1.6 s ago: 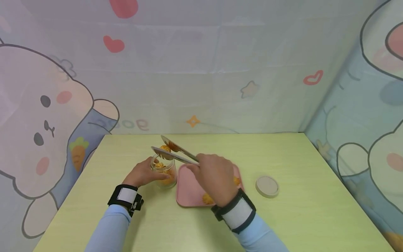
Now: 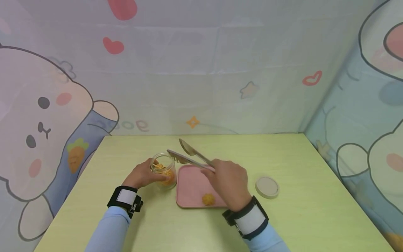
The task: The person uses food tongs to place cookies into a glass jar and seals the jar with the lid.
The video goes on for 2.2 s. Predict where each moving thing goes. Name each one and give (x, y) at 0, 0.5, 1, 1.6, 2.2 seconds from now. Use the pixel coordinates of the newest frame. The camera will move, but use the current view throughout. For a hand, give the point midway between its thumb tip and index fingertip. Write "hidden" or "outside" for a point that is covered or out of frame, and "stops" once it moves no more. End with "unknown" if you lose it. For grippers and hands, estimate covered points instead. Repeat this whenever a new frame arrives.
metal food tongs: (194, 157) (201, 164) (208, 173) (215, 179) (221, 187)
right hand: (211, 168) (214, 173) (223, 184) (231, 190) (237, 198)

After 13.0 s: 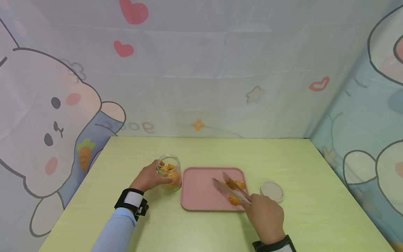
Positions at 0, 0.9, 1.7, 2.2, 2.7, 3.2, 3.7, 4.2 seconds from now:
metal food tongs: (234, 189) (231, 187) (230, 186) (229, 183) (226, 178) (221, 167) (212, 158) (199, 154)
golden swirl cookie: (227, 185) (223, 181) (223, 179) (221, 177) (218, 171) (211, 160) (201, 152) (188, 148)
right hand: (247, 201) (245, 199) (245, 197) (244, 194) (242, 190) (236, 177) (229, 172) (217, 168)

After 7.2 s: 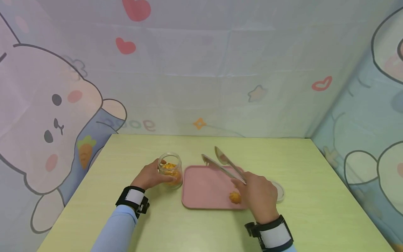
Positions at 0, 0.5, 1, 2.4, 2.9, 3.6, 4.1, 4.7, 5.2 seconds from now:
metal food tongs: (225, 166) (236, 173) (246, 179) (245, 185) (237, 180) (237, 180) (235, 180) (235, 178) (232, 173)
golden swirl cookie: (241, 185) (241, 185) (241, 185) (240, 181) (232, 175) (231, 175) (230, 175) (229, 172) (225, 168)
right hand: (240, 179) (249, 186) (258, 192) (257, 198) (249, 193) (249, 192) (249, 192) (248, 190) (246, 186)

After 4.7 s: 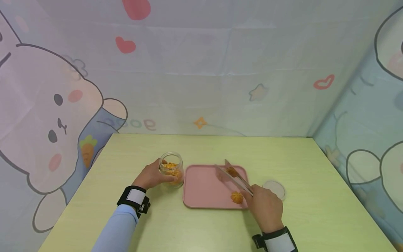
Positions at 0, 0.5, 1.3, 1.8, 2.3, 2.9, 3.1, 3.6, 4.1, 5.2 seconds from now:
metal food tongs: (235, 178) (232, 173) (216, 159) (193, 155) (185, 158) (197, 155) (201, 156) (208, 159) (219, 167) (249, 190)
golden swirl cookie: (229, 172) (225, 167) (207, 153) (183, 150) (176, 155) hidden hidden hidden hidden hidden
right hand: (248, 189) (246, 186) (229, 170) (212, 169) (205, 170) (215, 169) (218, 170) (224, 172) (234, 182) (261, 203)

